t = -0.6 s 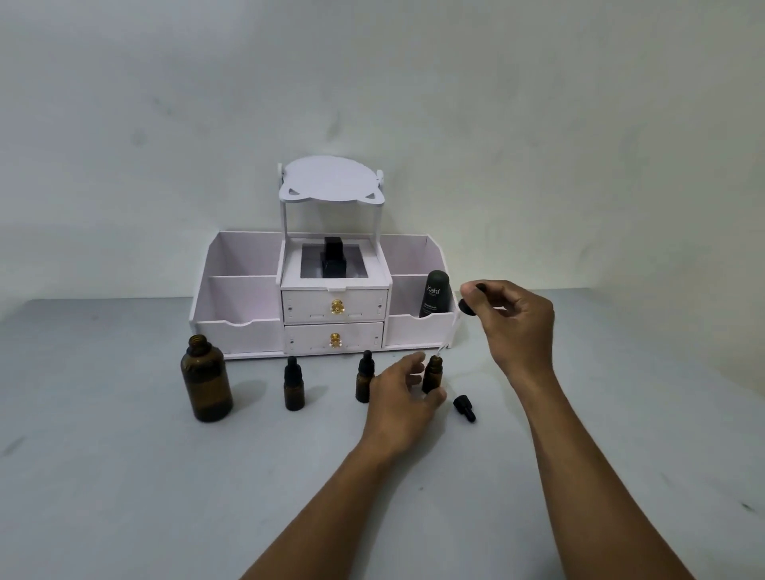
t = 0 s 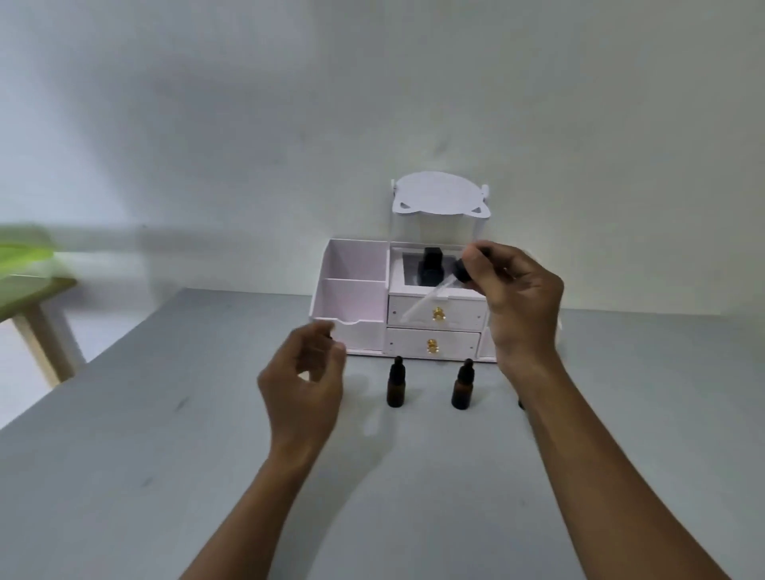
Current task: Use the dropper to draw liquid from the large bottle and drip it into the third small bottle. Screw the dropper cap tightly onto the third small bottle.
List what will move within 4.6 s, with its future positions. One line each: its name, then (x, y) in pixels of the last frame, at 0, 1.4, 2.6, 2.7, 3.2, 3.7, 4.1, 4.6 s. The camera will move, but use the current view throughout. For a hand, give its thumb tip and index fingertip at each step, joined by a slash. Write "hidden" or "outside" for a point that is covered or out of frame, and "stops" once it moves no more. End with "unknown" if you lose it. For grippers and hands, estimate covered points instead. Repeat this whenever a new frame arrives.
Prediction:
large black dropper cap with glass pipette: (466, 268) (324, 333) stops
small black dropper cap with glass pipette: (566, 428) (566, 428) (589, 397) (592, 383) (582, 364) (541, 373) stops
left hand: (338, 345)/(334, 327) (328, 377)/(320, 342) (542, 397)/(513, 360) (545, 396)/(517, 359) (537, 396)/(533, 373) stops
right hand: (468, 252)/(471, 248) (320, 318)/(325, 301) (573, 406)/(585, 388) (574, 392)/(593, 382) (560, 369)/(565, 353) (534, 382)/(537, 352) (542, 368)/(545, 343) (540, 371)/(548, 361)

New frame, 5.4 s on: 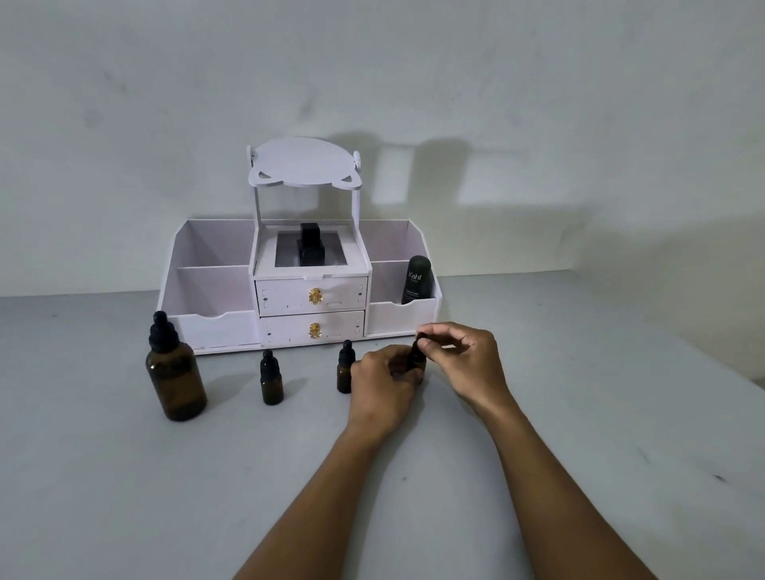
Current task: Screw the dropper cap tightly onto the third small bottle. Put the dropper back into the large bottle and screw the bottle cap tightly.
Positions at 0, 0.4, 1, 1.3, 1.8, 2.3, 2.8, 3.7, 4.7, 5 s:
left hand: (417, 371)/(418, 348) (417, 370)/(418, 349) (387, 379)/(381, 351) (178, 356)/(167, 334) (182, 392)/(176, 349) stops
right hand: (421, 342)/(419, 331) (420, 345)/(421, 333) (413, 313)/(414, 296) (273, 309)/(267, 295) (164, 331)/(163, 301) (158, 336)/(162, 314) (147, 335)/(161, 302) (155, 332)/(154, 304) (145, 333)/(158, 310) (153, 332)/(157, 314)

